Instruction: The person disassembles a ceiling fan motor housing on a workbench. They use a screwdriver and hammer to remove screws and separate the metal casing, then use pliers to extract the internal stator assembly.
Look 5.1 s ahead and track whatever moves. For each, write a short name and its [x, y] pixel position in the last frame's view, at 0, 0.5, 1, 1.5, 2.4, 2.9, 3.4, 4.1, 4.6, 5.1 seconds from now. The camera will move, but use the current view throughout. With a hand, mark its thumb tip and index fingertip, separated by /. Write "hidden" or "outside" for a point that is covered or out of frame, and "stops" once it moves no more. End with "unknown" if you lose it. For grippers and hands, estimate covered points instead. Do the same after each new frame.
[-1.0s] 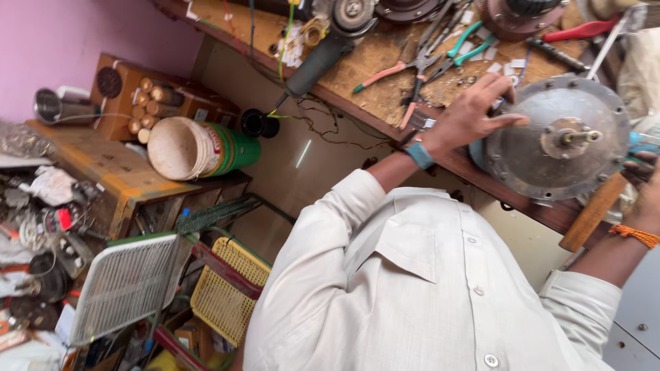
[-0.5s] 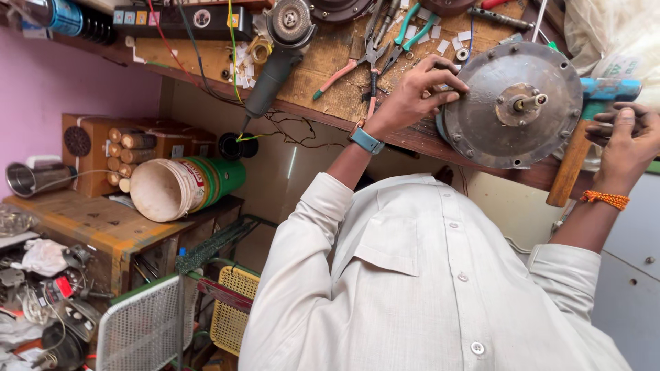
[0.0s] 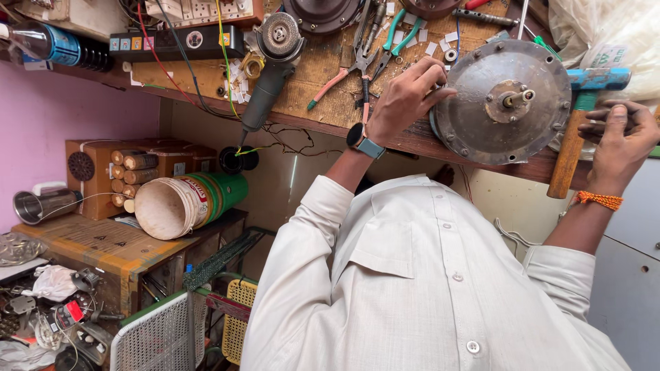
hammer with blue head and wooden handle: [577, 122] [577, 122] hidden hidden outside outside outside outside [603, 167] [629, 138]
round grey metal motor cover: [502, 101] [502, 101] [509, 99] [526, 93] [512, 104] [505, 114] [492, 113] [470, 124] [472, 121] [418, 124]
motor housing half with copper stator and shaft: [510, 101] [510, 101] [517, 98] [503, 93] [496, 97] [489, 107] [473, 111] [446, 120] [448, 120] [407, 123]
left hand: [452, 93]/[445, 81] [423, 46]/[425, 37] [442, 112]/[446, 70] [509, 138]/[539, 31] [502, 144]/[531, 37] [501, 152]/[515, 39] [496, 146]/[480, 52] [471, 146]/[443, 69] [470, 132]/[443, 68] [366, 105]/[379, 80]
right hand: [619, 110]/[609, 111] [556, 84]/[541, 78] [605, 48]/[579, 86] [641, 53]/[612, 85] [653, 160]/outside [653, 163]/outside outside [627, 140]/outside [585, 163]/outside [618, 94]/outside

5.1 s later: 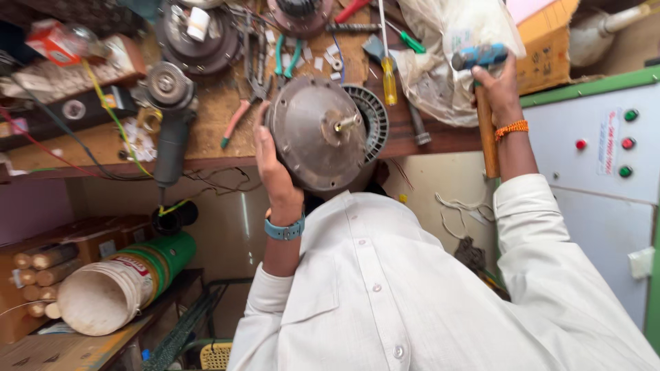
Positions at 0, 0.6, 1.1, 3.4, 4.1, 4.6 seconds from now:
hammer with blue head and wooden handle: [484, 100] [459, 65] [459, 65] [445, 86] [501, 93] [477, 91]
round grey metal motor cover: [321, 134] [352, 113] [356, 109] [429, 27] stops
motor housing half with copper stator and shaft: [309, 136] [353, 115] [358, 109] [336, 111] stops
left hand: [263, 130]/[269, 104] [275, 108]/[298, 90] [335, 171]/[310, 97] [396, 163]/[402, 149] [434, 69]/[432, 48] [446, 36]/[436, 27]
right hand: [472, 67]/[503, 31] [417, 83]/[415, 72] [398, 95]/[399, 77] [441, 84]/[460, 69] [488, 95]/[497, 82] [473, 96]/[489, 70]

